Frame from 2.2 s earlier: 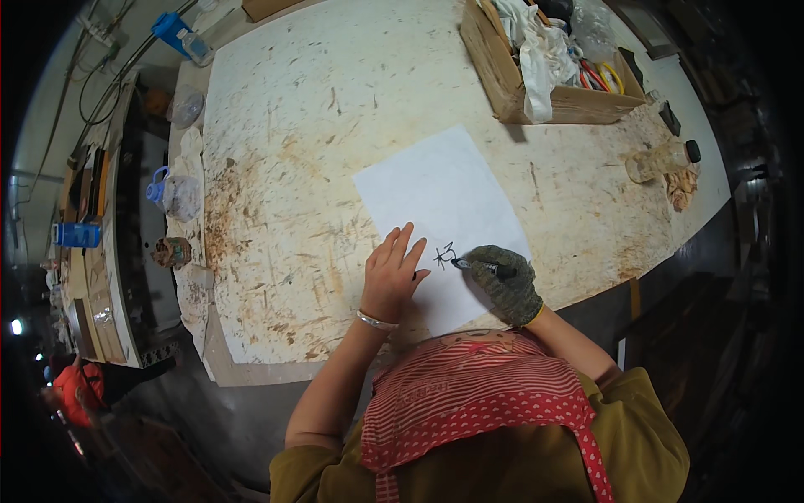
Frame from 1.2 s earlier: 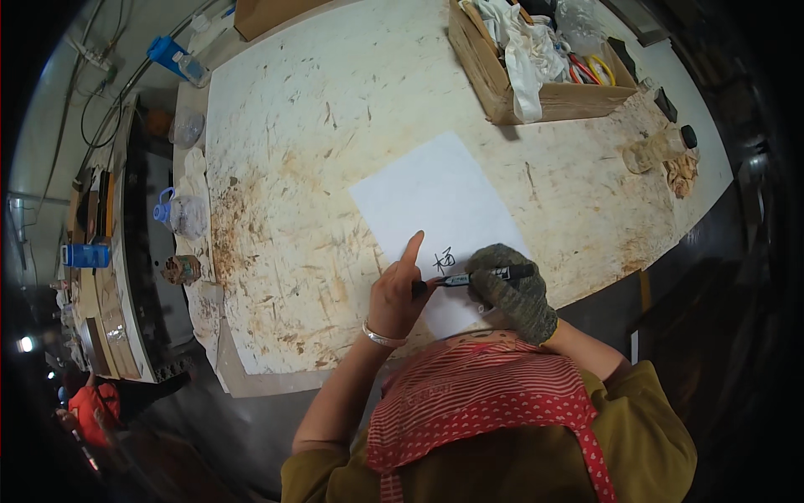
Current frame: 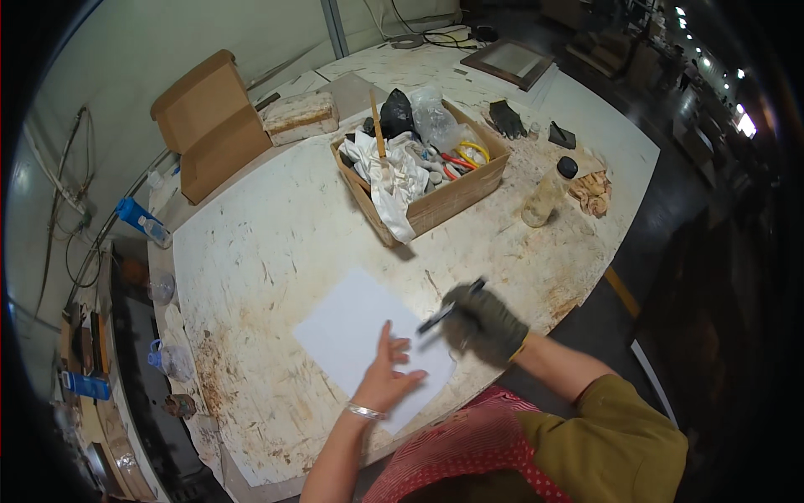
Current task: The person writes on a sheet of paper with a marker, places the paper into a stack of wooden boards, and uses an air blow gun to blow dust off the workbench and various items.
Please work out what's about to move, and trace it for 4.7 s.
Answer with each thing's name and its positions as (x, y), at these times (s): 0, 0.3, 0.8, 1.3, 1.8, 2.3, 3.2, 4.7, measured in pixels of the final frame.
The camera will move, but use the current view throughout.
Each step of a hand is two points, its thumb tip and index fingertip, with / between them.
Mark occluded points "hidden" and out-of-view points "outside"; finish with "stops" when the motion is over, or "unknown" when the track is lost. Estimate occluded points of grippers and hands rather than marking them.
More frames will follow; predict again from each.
white sheet of paper: (367, 342) (370, 352) (421, 368) (628, 346) (677, 325) (703, 302) (715, 260) (718, 213)
black marker: (450, 308) (457, 142) hidden hidden hidden hidden hidden hidden
left hand: (417, 370)/(382, 325) (329, 337)/(295, 314) (386, 346)/(384, 329) (643, 311)/(658, 291) (698, 312)/(717, 290) (704, 280)/(705, 282) (720, 257)/(718, 259) (724, 218)/(722, 221)
right hand: (457, 293)/(453, 304) (475, 175)/(464, 179) (518, 351)/(533, 306) (642, 363)/(635, 355) (694, 331)/(691, 331) (715, 306)/(711, 311) (723, 302)/(718, 303) (721, 301)/(719, 303)

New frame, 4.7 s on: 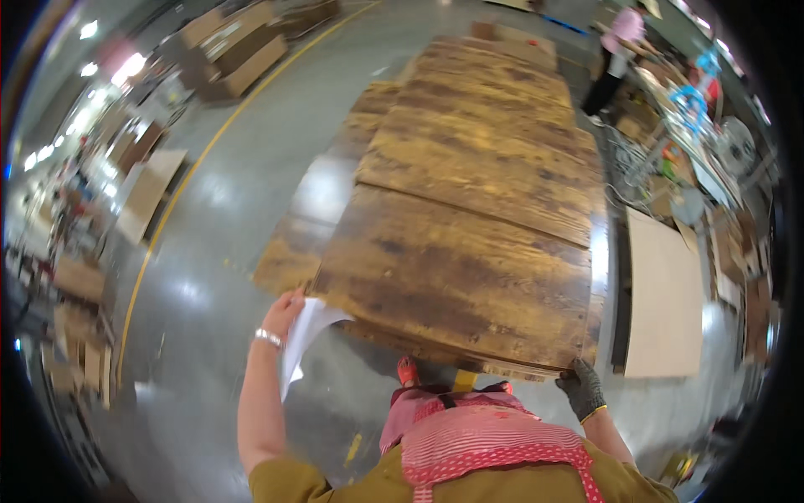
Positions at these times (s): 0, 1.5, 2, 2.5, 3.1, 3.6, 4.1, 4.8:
white sheet of paper: (305, 333) (405, 389) (415, 375) (411, 374) (421, 379) (420, 371) (424, 360) (409, 350)
left hand: (305, 303)/(308, 300) (398, 316)/(399, 311) (386, 283)/(389, 273) (383, 296)/(387, 281) (397, 321)/(384, 302) (392, 342)/(367, 325) (395, 347)/(385, 345) (330, 318)/(327, 314)
right hand: (576, 361)/(571, 360) (607, 328)/(601, 335) (608, 334)/(599, 342) (605, 335)/(598, 343) (595, 339)/(589, 348) (588, 341)/(580, 350) (586, 340)/(575, 352) (580, 338)/(593, 320)

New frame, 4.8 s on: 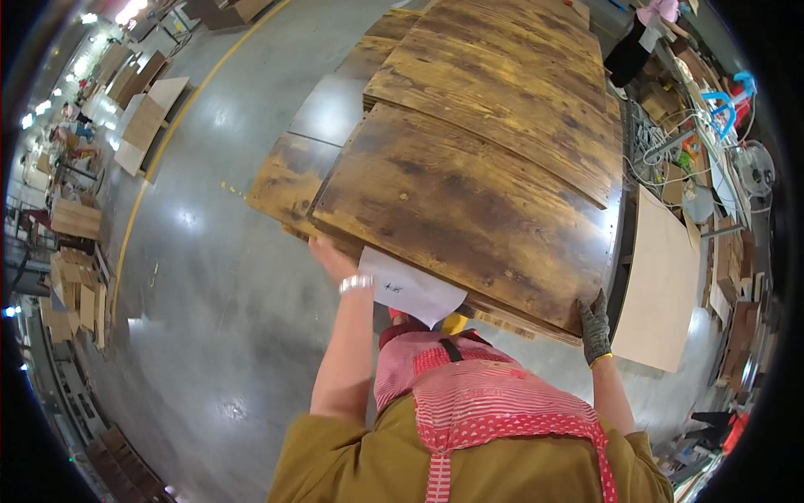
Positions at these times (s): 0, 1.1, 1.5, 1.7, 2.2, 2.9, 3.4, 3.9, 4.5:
bunch of brown wooden boards: (465, 216) (428, 272) (428, 272) (428, 272) hidden hidden hidden hidden hidden
left hand: (322, 243)/(320, 238) (476, 261)/(467, 261) (409, 378)/(409, 373) (390, 447)/(389, 440) (443, 489)/(440, 483) (574, 486)/(572, 483) outside unknown
right hand: (582, 301)/(597, 286) (534, 256)/(534, 255) (449, 286)/(448, 278) (413, 317)/(409, 307) (348, 403)/(335, 392) outside outside outside outside

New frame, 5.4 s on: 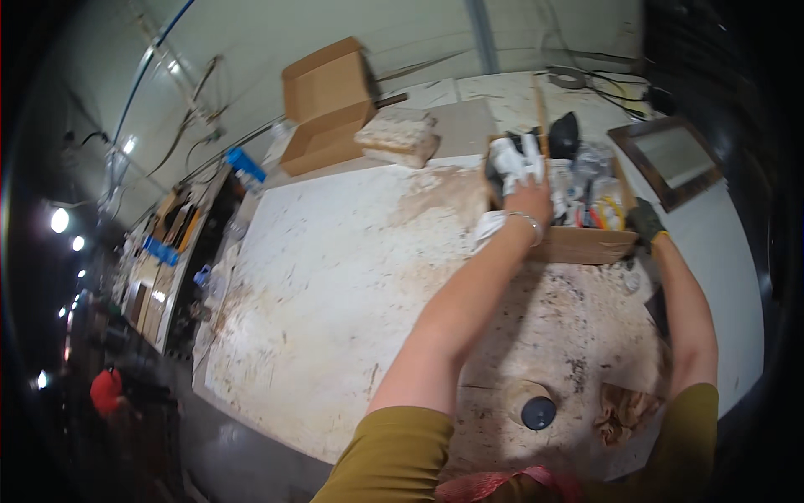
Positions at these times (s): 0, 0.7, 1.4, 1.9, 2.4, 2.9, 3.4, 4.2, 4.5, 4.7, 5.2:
yellow air blow gun: hidden hidden (233, 382) (233, 382) (233, 382) (233, 382) (245, 382) (233, 405) (215, 419) (188, 439) (208, 498)
left hand: (541, 203)/(535, 178) (514, 258)/(515, 223) outside outside (243, 457)/(244, 454) (229, 395)/(234, 395) (248, 387)/(243, 381) (236, 400)/(235, 403) (225, 430)/(227, 424) (210, 459)/(216, 466) (221, 497)/outside
right hand: (624, 220)/(623, 209) (626, 205)/(620, 209) (330, 468)/(324, 453) (234, 420)/(229, 408) (190, 409)/(186, 399) (199, 391)/(201, 386) (196, 392)/(196, 386) (196, 388)/(197, 382) (197, 429)/(188, 407) (185, 451)/(180, 437) (210, 493)/(219, 488)

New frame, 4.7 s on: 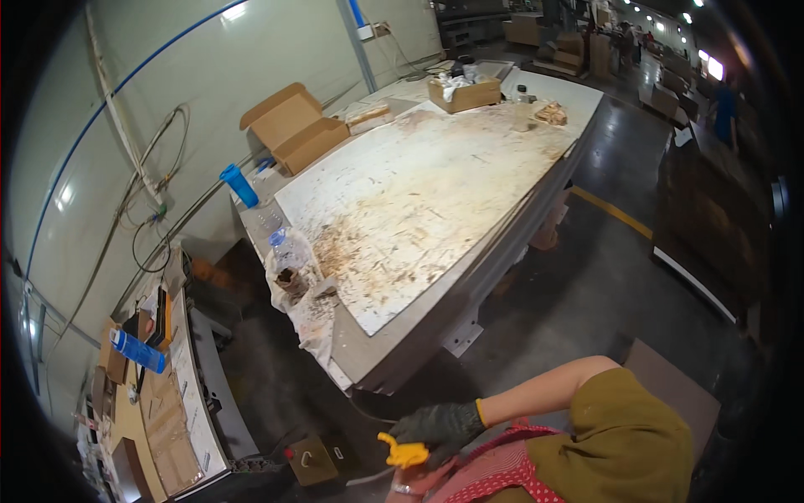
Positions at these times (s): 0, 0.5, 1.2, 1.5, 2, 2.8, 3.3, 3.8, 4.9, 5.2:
yellow air blow gun: (404, 451) (558, 314) (466, 274) (491, 209) (520, 169) (415, 165) (397, 183) (393, 207) (377, 239) (356, 224)
left hand: (450, 458)/(466, 454) (550, 356)/(565, 377) (394, 270)/(377, 257) (392, 277)/(374, 263) (389, 280)/(371, 266) (393, 281)/(375, 266) (396, 278)/(378, 263) (395, 276)/(376, 261) (277, 263)/(267, 253) (275, 235)/(260, 224)
right hand: (428, 462)/(400, 446) (546, 337)/(535, 328) (461, 283)/(473, 284) (485, 216)/(500, 223) (511, 172)/(525, 188) (406, 172)/(424, 185) (391, 189)/(410, 203) (390, 211)/(409, 223) (378, 243)/(396, 262) (356, 229)/(377, 245)

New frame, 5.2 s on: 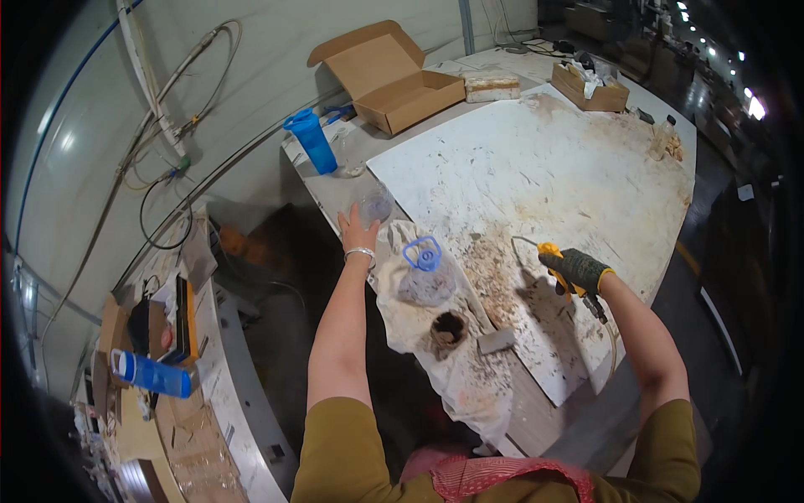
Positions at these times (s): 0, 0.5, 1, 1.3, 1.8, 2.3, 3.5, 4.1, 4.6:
yellow air blow gun: (550, 254) (504, 242) (491, 232) (542, 257) (614, 406) (588, 442) (566, 458) (557, 463) (519, 462)
clear plastic cup: (376, 205) (379, 227) (382, 212) (380, 199) stops
stained white cloth: (450, 352) (450, 352) (450, 352) (450, 352) (450, 352) (444, 345) (441, 340) (425, 333) (431, 326)
small grey block: (496, 341) (496, 341) (496, 341) (496, 341) (496, 341) (496, 341) (494, 317) (498, 321) (505, 324)
left hand: (377, 223)/(355, 202) (386, 245)/(376, 247) (392, 231)/(382, 232) (387, 218)/(369, 201) (372, 310)/(354, 294) (483, 410)/(485, 399) (478, 324)/(474, 310) (494, 336)/(488, 330) (506, 348)/(497, 337)
right hand: (543, 258)/(557, 280) (497, 247)/(515, 268) (481, 239)/(498, 259) (536, 264)/(550, 287) (610, 412)/(602, 419) (577, 456)/(579, 448) (559, 476)/(563, 465) (552, 482)/(552, 466) (512, 483)/(526, 460)

